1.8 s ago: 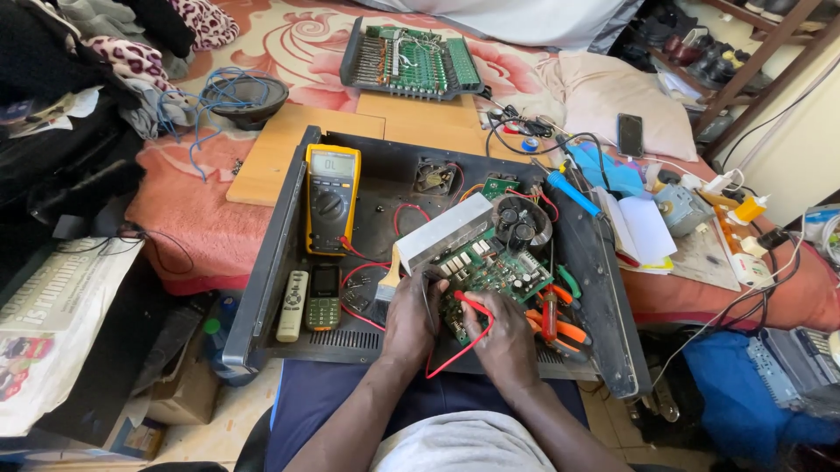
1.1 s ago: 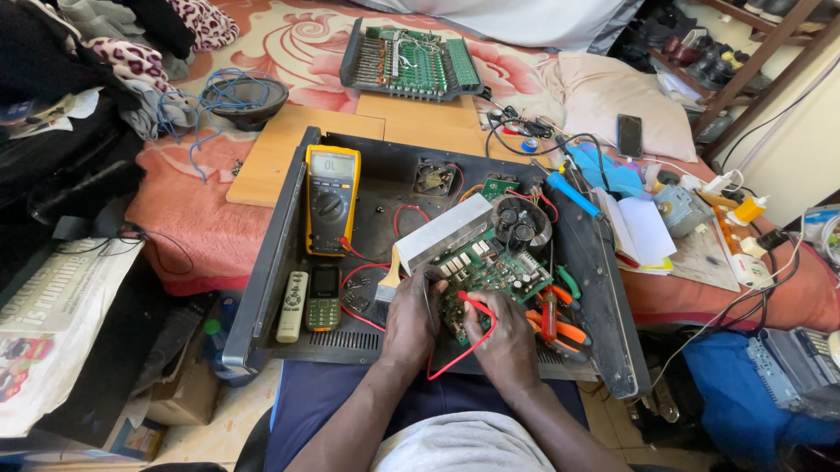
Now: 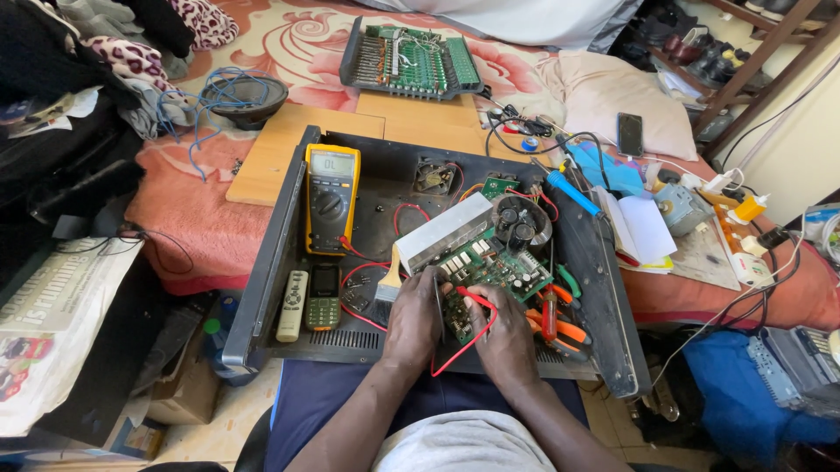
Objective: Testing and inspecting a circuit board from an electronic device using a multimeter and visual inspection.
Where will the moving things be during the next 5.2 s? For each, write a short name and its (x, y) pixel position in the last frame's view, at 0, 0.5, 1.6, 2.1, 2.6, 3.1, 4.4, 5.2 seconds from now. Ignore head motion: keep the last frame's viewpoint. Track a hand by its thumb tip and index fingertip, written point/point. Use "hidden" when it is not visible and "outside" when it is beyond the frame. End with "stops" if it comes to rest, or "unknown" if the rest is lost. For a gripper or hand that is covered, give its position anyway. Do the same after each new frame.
red multimeter probe: (469, 295) (469, 295) (473, 278) (472, 271) (463, 266) (456, 253) (458, 259) (460, 295)
right hand: (471, 303)/(472, 291) (471, 303)/(472, 291) (478, 282)/(479, 270) (463, 280)/(466, 267) (460, 274)/(461, 260) (452, 264)/(462, 247) (456, 269)/(467, 263) (450, 300)/(457, 287)

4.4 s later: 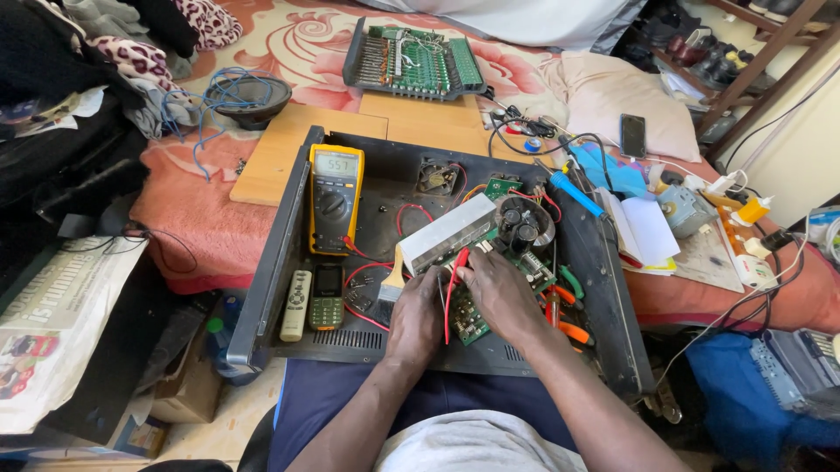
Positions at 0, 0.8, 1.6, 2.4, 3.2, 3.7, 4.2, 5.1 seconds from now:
green circuit board with aluminium heatsink: (478, 245) (478, 245) (477, 265) (473, 262) (518, 237) (536, 181) (456, 242) (452, 246)
red multimeter probe: (461, 261) (463, 297) (386, 279) (393, 285) (389, 288) (374, 308) (359, 329) (359, 329)
black multimeter probe: (440, 279) (439, 288) (377, 283) (397, 266) hidden hidden hidden hidden
left hand: (453, 285)/(452, 280) (444, 296)/(456, 267) (388, 270)/(391, 261) (405, 273)/(396, 250) (381, 300)/(372, 247) (421, 205)/(426, 196) (420, 250)/(452, 234) (418, 246)/(442, 243)
right hand: (459, 271)/(469, 264) (452, 301)/(459, 289) (523, 297)/(540, 297) (475, 287)/(478, 279) (515, 265)/(521, 257) (530, 220)/(543, 208) (457, 303)/(461, 250) (495, 288)/(486, 268)

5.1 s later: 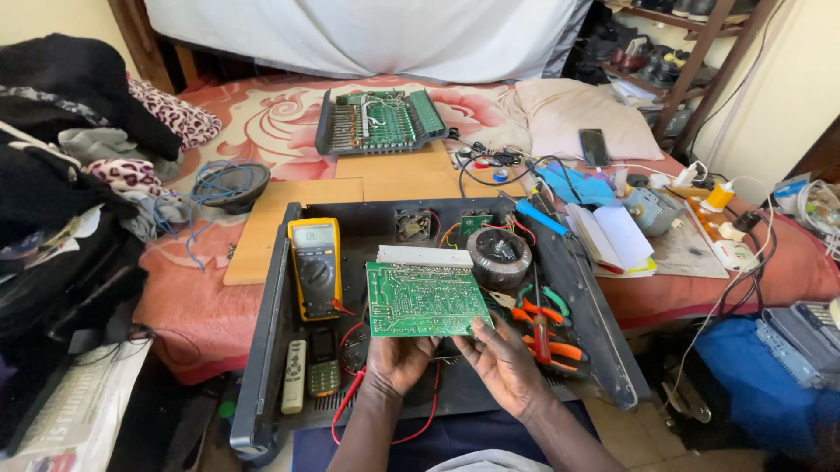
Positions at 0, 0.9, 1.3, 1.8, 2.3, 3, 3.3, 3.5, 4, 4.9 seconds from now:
green circuit board with aluminium heatsink: (425, 292) (422, 272) (425, 284) stops
left hand: (400, 296)/(423, 288) (373, 325)/(362, 310) (375, 344)/(373, 326) (414, 349)/(376, 310) (404, 350)/(381, 320) (400, 354)/(383, 320) (396, 356)/(390, 349) (423, 361)/(399, 356) (347, 344)/(346, 334) (356, 362)/(366, 351)
right hand: (477, 323)/(467, 305) (458, 302)/(477, 278) (476, 330)/(476, 315) (466, 340)/(474, 303) (468, 339)/(471, 315) (469, 340)/(470, 318) (471, 338)/(471, 322) (476, 334)/(474, 328) (468, 340)/(464, 339) (467, 341)/(464, 339)

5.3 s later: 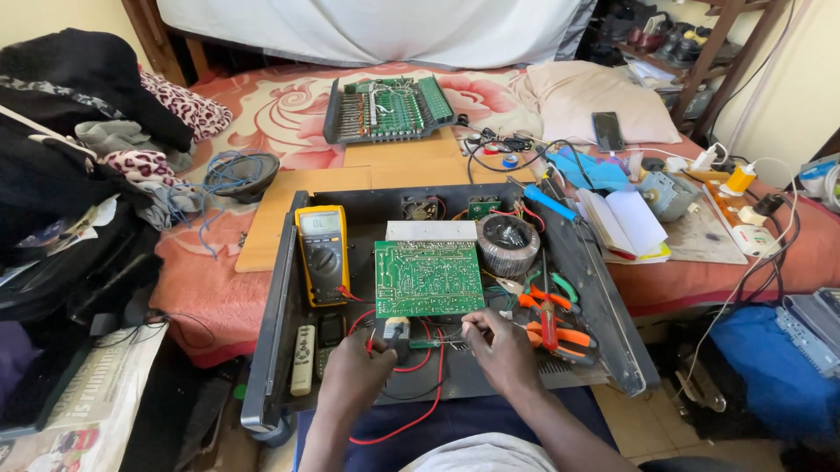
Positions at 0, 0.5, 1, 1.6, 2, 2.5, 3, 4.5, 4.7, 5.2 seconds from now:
red multimeter probe: (370, 345) (398, 339) (393, 333) (356, 318) (368, 314) (368, 320) (366, 318) (399, 276) (398, 279) (366, 318)
black multimeter probe: (483, 330) (480, 326) (500, 318) (498, 309) (496, 308) (511, 304) (511, 307) (477, 281) (477, 289) (495, 298)
left hand: (388, 357)/(381, 363) (417, 327)/(407, 349) (403, 328)/(405, 314) (366, 317)/(359, 305) (380, 311)/(371, 300) (388, 323)/(380, 307) (387, 322)/(380, 306) (402, 295)/(417, 271) (403, 313)/(412, 274) (373, 313)/(357, 293)
right hand: (466, 326)/(465, 322) (466, 319)/(464, 316) (487, 310)/(500, 315) (480, 309)/(492, 286) (479, 310)/(485, 290) (489, 315)/(494, 297) (490, 315)/(498, 300) (466, 292)/(460, 276) (471, 291)/(465, 277) (486, 295)/(486, 283)

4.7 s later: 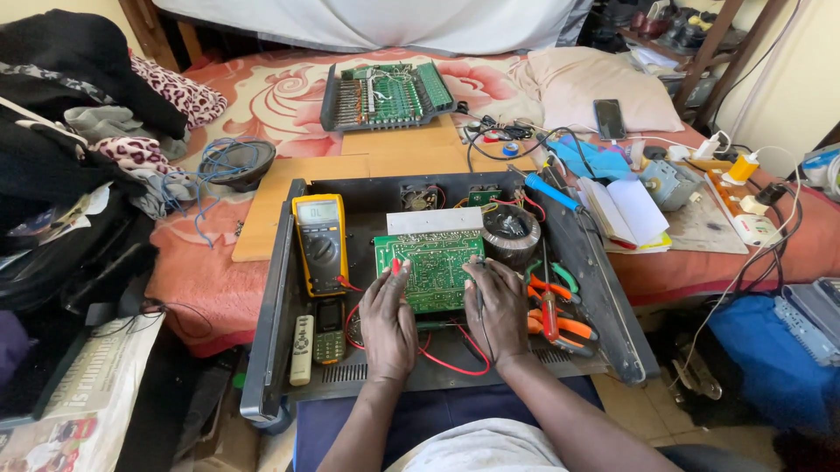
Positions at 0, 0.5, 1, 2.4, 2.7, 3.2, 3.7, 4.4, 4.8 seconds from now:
red multimeter probe: (395, 267) (363, 308) (355, 292) (402, 258) (405, 258) (406, 257) (408, 256) (419, 243) (414, 244)
black multimeter probe: (475, 278) (493, 287) (495, 288) (480, 275) (480, 272) (481, 267) (475, 256) (476, 243) (462, 248)
left hand: (400, 302)/(410, 263) (370, 302)/(354, 282) (361, 298)/(377, 302) (420, 287)/(413, 253) (419, 285)/(415, 252) (417, 289)/(416, 255) (422, 276)/(417, 252) (423, 255)/(417, 238) (420, 254)/(413, 238)
right hand: (469, 280)/(463, 266) (484, 284)/(484, 272) (487, 284)/(483, 274) (462, 279)/(470, 250) (461, 277)/(469, 249) (463, 280)/(470, 251) (457, 274)/(462, 250) (469, 244)/(472, 223) (454, 242)/(451, 226)

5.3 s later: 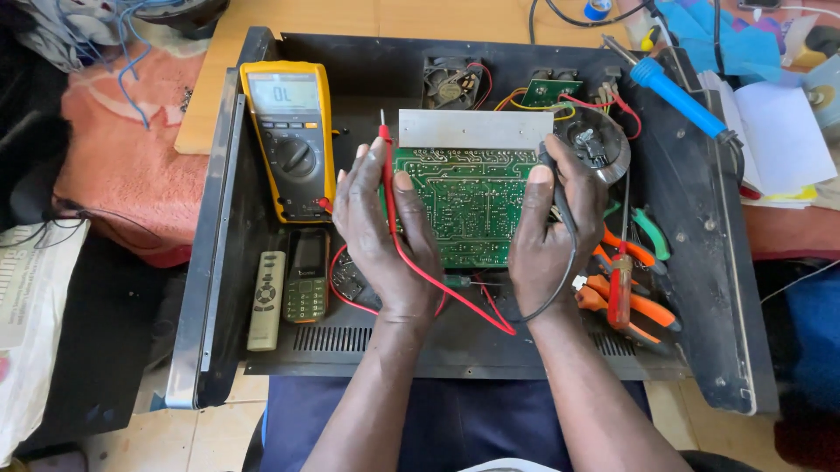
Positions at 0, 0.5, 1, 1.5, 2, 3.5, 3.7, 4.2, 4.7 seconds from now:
red multimeter probe: (386, 152) (406, 146) (454, 173) (452, 177) (459, 185) (463, 191) (464, 193) (464, 188) (468, 181)
black multimeter probe: (553, 176) (562, 156) (524, 188) (528, 201) (519, 204) (522, 209) (520, 208) (512, 198) (507, 195)
left hand: (400, 177)/(382, 148) (420, 159)/(401, 140) (460, 194)/(455, 170) (458, 195)/(453, 170) (463, 199)/(460, 180) (469, 201)/(467, 186) (465, 202)/(464, 188) (468, 199)/(468, 177) (471, 196)/(470, 175)
right hand: (547, 171)/(555, 138) (552, 160)/(573, 138) (518, 189)/(526, 166) (521, 200)/(526, 179) (511, 202)/(517, 182) (512, 205)/(517, 187) (509, 204)/(516, 186) (502, 194)/(509, 173) (499, 195)/(505, 175)

